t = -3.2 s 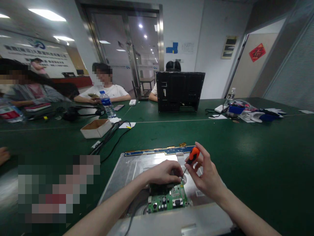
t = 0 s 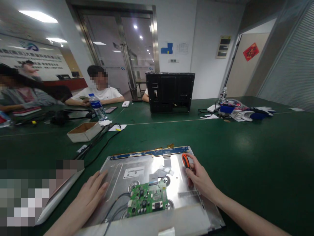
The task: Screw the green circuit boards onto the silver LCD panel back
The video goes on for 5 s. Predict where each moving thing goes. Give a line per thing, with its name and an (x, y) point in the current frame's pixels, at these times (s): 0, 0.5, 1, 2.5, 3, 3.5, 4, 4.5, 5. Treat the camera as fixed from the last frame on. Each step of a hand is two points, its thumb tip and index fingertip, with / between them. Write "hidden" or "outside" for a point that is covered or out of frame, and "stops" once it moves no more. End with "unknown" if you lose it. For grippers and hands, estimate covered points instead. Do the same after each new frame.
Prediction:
orange and black screwdriver: (187, 165) (189, 160) (188, 152) (196, 157) (201, 152) (200, 153) (198, 154) (197, 155) (196, 157)
silver LCD panel with green circuit board: (148, 191) (157, 189) (165, 187) stops
left hand: (101, 189)/(110, 174) (111, 183)/(117, 172) (129, 168)/(129, 170) (182, 194)/(188, 196) (195, 198)/(194, 195) (183, 182)/(189, 188) (184, 196)/(188, 203) (184, 209)/(186, 202) (188, 204)/(188, 207)
right hand: (186, 169)/(183, 155) (186, 163)/(183, 152) (184, 156)/(184, 148) (191, 156)/(193, 150) (195, 152)/(198, 145) (195, 153)/(196, 146) (193, 155)/(194, 147) (192, 157)/(193, 147) (190, 160)/(193, 149)

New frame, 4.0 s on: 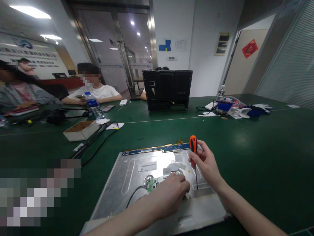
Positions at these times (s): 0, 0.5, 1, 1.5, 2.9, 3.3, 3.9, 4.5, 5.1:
orange and black screwdriver: (194, 151) (193, 152) (192, 154) (192, 155) (189, 157) stops
left hand: (180, 192)/(184, 199) (180, 204)/(182, 198) (184, 200)/(183, 202) (182, 194)/(183, 200) (183, 198)/(182, 201) (183, 196)/(183, 200) (184, 200)/(185, 200) (180, 201)/(184, 200) (180, 195)/(182, 198)
right hand: (189, 152)/(190, 144) (187, 154)/(189, 144) (185, 156)/(188, 146) (186, 156)/(188, 147) (184, 160)/(185, 150) stops

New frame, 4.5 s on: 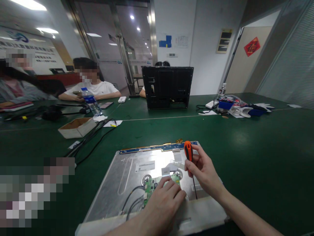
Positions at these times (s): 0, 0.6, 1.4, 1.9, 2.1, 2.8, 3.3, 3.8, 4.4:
left hand: (179, 202)/(183, 201) (179, 196)/(181, 199) (179, 205)/(185, 205) (180, 200)/(186, 201) (182, 203)/(186, 203) (188, 191)/(187, 195) (175, 187)/(180, 192) (180, 197)/(182, 201) (179, 194)/(182, 200)
right hand: (184, 161)/(185, 150) (184, 162)/(185, 151) (183, 163)/(184, 151) (183, 163)/(183, 152) (182, 163)/(183, 152) (185, 158)/(187, 147) (185, 158)/(186, 146) (184, 160)/(184, 149) (184, 166)/(190, 158)

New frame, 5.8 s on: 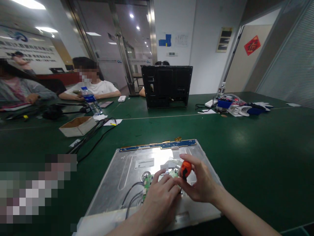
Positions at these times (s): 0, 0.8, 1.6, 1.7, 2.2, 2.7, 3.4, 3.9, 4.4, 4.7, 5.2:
right hand: (179, 177)/(178, 157) (178, 178)/(180, 159) (182, 176)/(180, 158) (183, 178)/(180, 158) (184, 176)/(180, 158) (185, 178)/(179, 159) (185, 176)/(181, 160) (187, 179)/(180, 160) (184, 176)/(181, 160) (187, 179)/(180, 160) (184, 176)/(180, 159)

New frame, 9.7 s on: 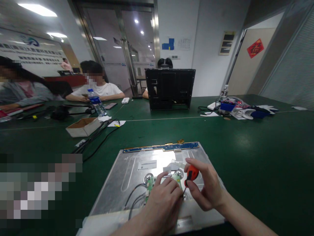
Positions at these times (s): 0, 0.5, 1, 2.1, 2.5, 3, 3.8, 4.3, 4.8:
right hand: (190, 182)/(185, 163) (188, 176)/(184, 164) (192, 174)/(184, 156) (187, 177)/(183, 165) (186, 179)/(181, 161) (185, 173)/(184, 163) (183, 175)/(181, 164) (187, 174)/(181, 158) (189, 176)/(181, 160)

